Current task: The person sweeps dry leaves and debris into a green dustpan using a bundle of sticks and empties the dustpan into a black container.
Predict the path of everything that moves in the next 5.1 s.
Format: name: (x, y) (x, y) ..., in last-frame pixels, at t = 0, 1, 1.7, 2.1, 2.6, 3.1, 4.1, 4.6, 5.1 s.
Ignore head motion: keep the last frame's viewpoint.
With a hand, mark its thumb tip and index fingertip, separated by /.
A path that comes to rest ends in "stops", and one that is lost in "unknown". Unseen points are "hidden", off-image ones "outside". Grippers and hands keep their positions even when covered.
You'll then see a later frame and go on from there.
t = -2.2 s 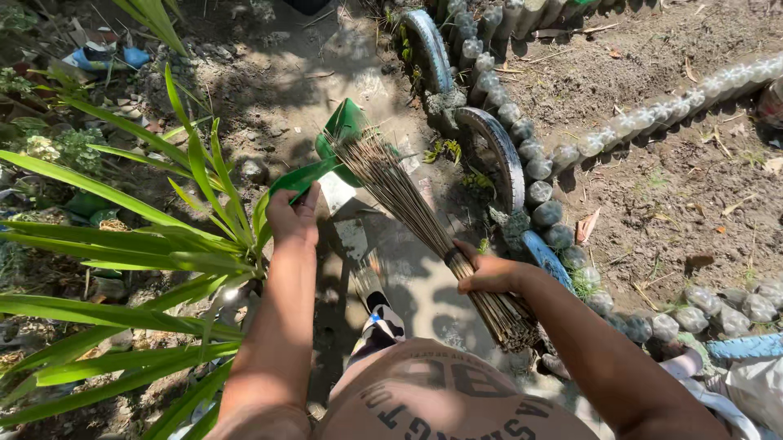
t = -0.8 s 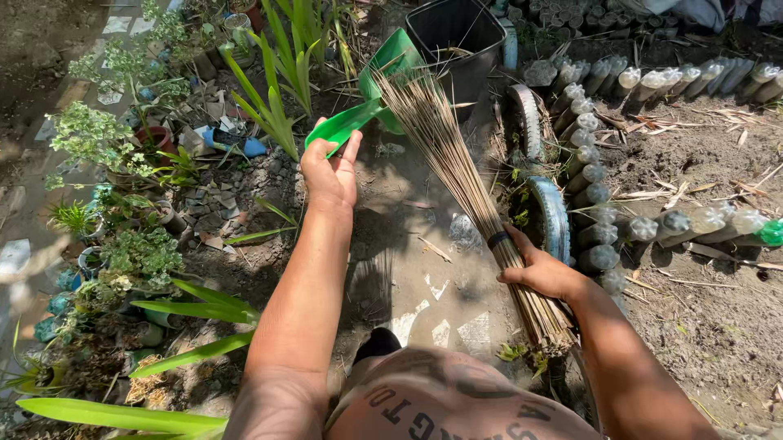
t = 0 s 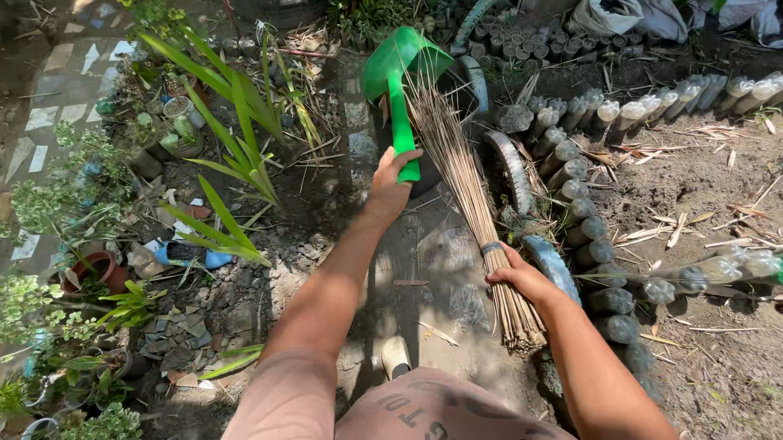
green long-handled dustpan: (398, 79) (421, 125) (416, 57) (412, 89) (415, 50) (406, 104) (341, 38) (339, 83) (331, 86)
broom of bundled sticks: (473, 202) (481, 227) (510, 187) (501, 228) (502, 222) (471, 210) (441, 148) (441, 142) (427, 129)
left hand: (406, 177)/(416, 154) (433, 223)/(422, 230) (404, 188)/(392, 201) (398, 208)/(388, 222) (401, 208)/(390, 215) (390, 232)/(380, 240) (363, 211)/(353, 213) (381, 217)/(374, 225) (373, 183)/(371, 195)
right hand: (493, 277)/(496, 245) (497, 289)/(513, 269) (531, 269)/(549, 253) (517, 279)/(536, 272) (522, 283)/(540, 277) (483, 248)/(500, 248) (467, 217)/(485, 210) (459, 195)/(476, 194) (445, 170)/(464, 163)

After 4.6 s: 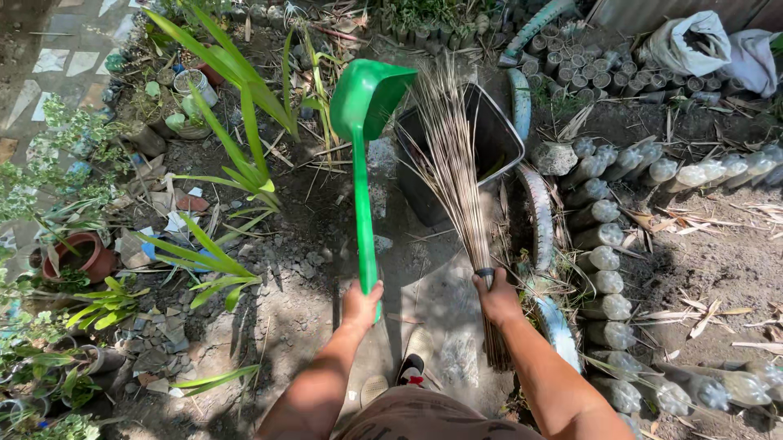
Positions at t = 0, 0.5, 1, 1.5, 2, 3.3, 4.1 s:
green long-handled dustpan: (362, 120) (353, 120) (321, 118) (320, 69) (328, 45) outside outside
broom of bundled sticks: (467, 208) (453, 188) (420, 121) (394, 96) (384, 25) outside outside
left hand: (382, 284)/(372, 288) (379, 241)/(375, 253) (352, 167)/(353, 177) (318, 86)/(319, 95) (321, 32)/(326, 46) outside outside
right hand: (475, 277)/(494, 276) (465, 243)/(488, 236) (431, 162)/(438, 161) (386, 75)/(383, 82) (380, 9)/(376, 19) outside outside

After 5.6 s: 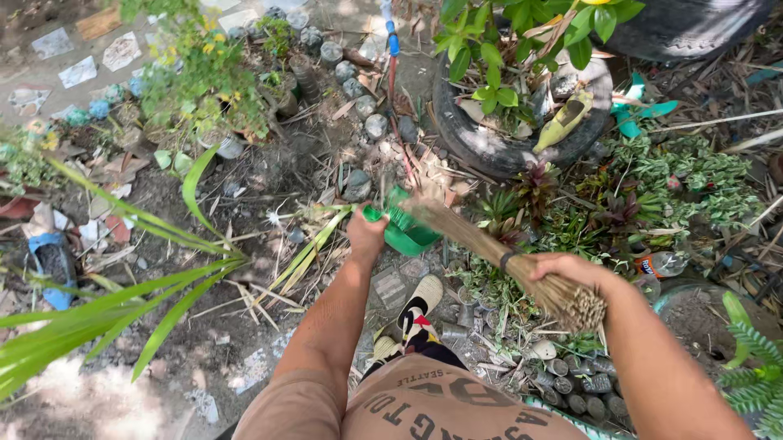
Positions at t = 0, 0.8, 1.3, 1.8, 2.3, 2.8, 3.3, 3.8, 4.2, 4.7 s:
green long-handled dustpan: (404, 226) (370, 265) (353, 268) (355, 256) (354, 261) (359, 267) (357, 309) (332, 334) (323, 321) (286, 330)
broom of bundled sticks: (502, 254) (466, 281) (466, 272) (457, 276) (448, 257) (455, 252) (481, 284) (459, 315) (414, 292) (411, 266)
left hand: (386, 219)/(370, 206) (348, 269)/(330, 261) (332, 270)/(312, 269) (340, 265)/(316, 264) (343, 272)/(321, 269) (346, 284)/(322, 284) (341, 327)/(315, 326) (315, 346)/(292, 353) (307, 333)/(285, 337) (289, 352)/(268, 360)
right hand: (532, 277)/(519, 262) (487, 305)/(484, 282) (498, 287)/(478, 262) (500, 284)/(481, 264) (454, 269)/(443, 255) (475, 278)/(469, 255) (517, 304)/(508, 297) (509, 332)/(488, 304) (445, 312)/(438, 301) (436, 280)/(435, 274)

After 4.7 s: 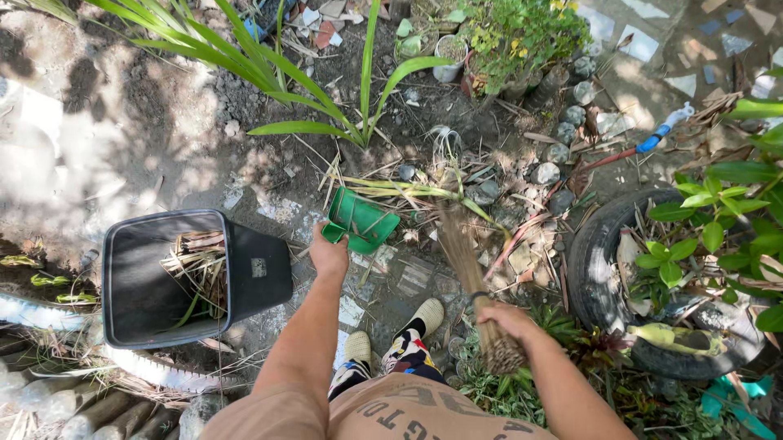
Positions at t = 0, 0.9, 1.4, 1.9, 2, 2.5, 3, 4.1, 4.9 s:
green long-handled dustpan: (358, 222) (335, 236) (316, 235) (321, 234) (322, 234) (321, 221) (306, 221) (465, 250) (508, 250)
broom of bundled sticks: (475, 287) (446, 312) (419, 313) (398, 291) (394, 293) (399, 300) (412, 268) (532, 330) (588, 358)
left hand: (344, 237)/(329, 225) (323, 234)/(306, 222) (307, 249)/(294, 230) (313, 228)/(297, 212) (312, 220)/(296, 206) (312, 218)/(297, 202) (290, 224)/(272, 211) (440, 249)/(432, 231) (507, 227)/(497, 208)
right hand: (482, 318)/(481, 312) (485, 364)/(489, 330) (425, 349)/(435, 324) (396, 319)/(402, 306) (401, 328)/(411, 305) (400, 323)/(407, 318) (411, 292)/(415, 301) (531, 356)/(523, 359) (630, 417)/(608, 403)

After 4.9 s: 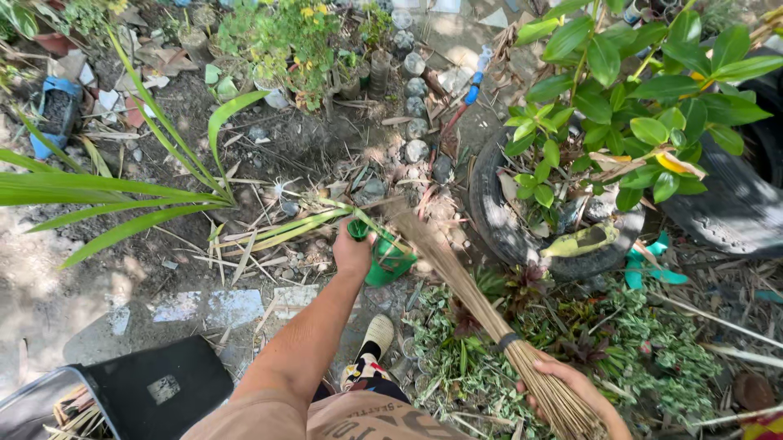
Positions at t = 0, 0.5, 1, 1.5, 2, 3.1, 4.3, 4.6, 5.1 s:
green long-handled dustpan: (384, 254) (376, 246) (367, 251) (338, 262) (289, 282) (193, 317) (230, 277) (239, 249) (250, 241)
broom of bundled sticks: (489, 320) (478, 306) (441, 307) (456, 248) (458, 302) (320, 349) (407, 211) (358, 232) (426, 134)
left hand: (373, 234)/(356, 220) (361, 243)/(345, 230) (353, 243)/(337, 226) (321, 282)/(306, 264) (285, 288)/(266, 272) (187, 338)/(162, 332) (208, 296)/(184, 290) (230, 282)/(204, 272) (230, 276)/(204, 267)
right hand: (537, 359)/(521, 352) (514, 338)/(503, 346) (453, 329)/(450, 337) (469, 278)/(477, 265) (476, 322)/(473, 325) (341, 377)/(345, 361) (426, 227)/(431, 234) (369, 243)/(372, 248) (428, 149)/(437, 154)

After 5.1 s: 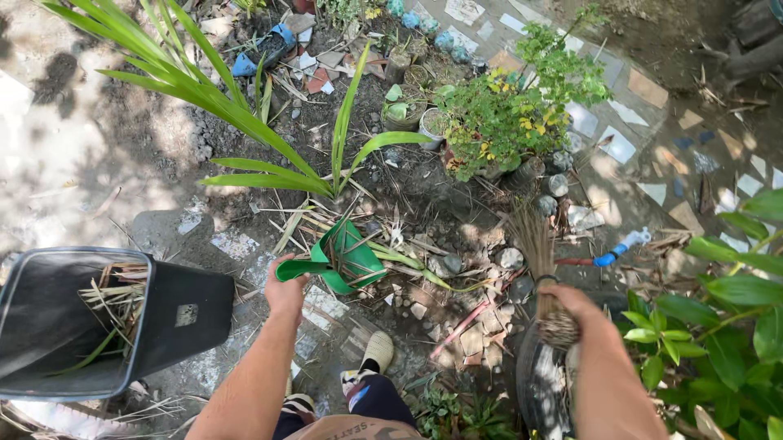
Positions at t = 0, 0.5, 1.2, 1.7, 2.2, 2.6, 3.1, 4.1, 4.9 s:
green long-handled dustpan: (341, 259) (347, 252) (342, 251) (325, 260) (287, 259) (251, 262) (215, 279) (242, 269) (241, 267)
broom of bundled sticks: (544, 271) (552, 297) (572, 274) (470, 299) (393, 287) (373, 333) (400, 366) (388, 350) (433, 304)
left hand: (308, 277)/(294, 256) (311, 274)/(295, 254) (315, 267)/(303, 248) (302, 263)/(285, 245) (262, 266)/(245, 247) (244, 277)/(225, 262) (187, 301)/(161, 285) (220, 289)/(201, 274) (216, 284)/(197, 269)
right hand: (540, 288)/(541, 293) (574, 322)/(574, 311) (591, 291)/(587, 311) (493, 319)/(491, 314) (408, 312)/(404, 302) (379, 336)/(374, 343) (401, 385)/(396, 387) (399, 386)/(407, 370) (439, 328)/(433, 338)

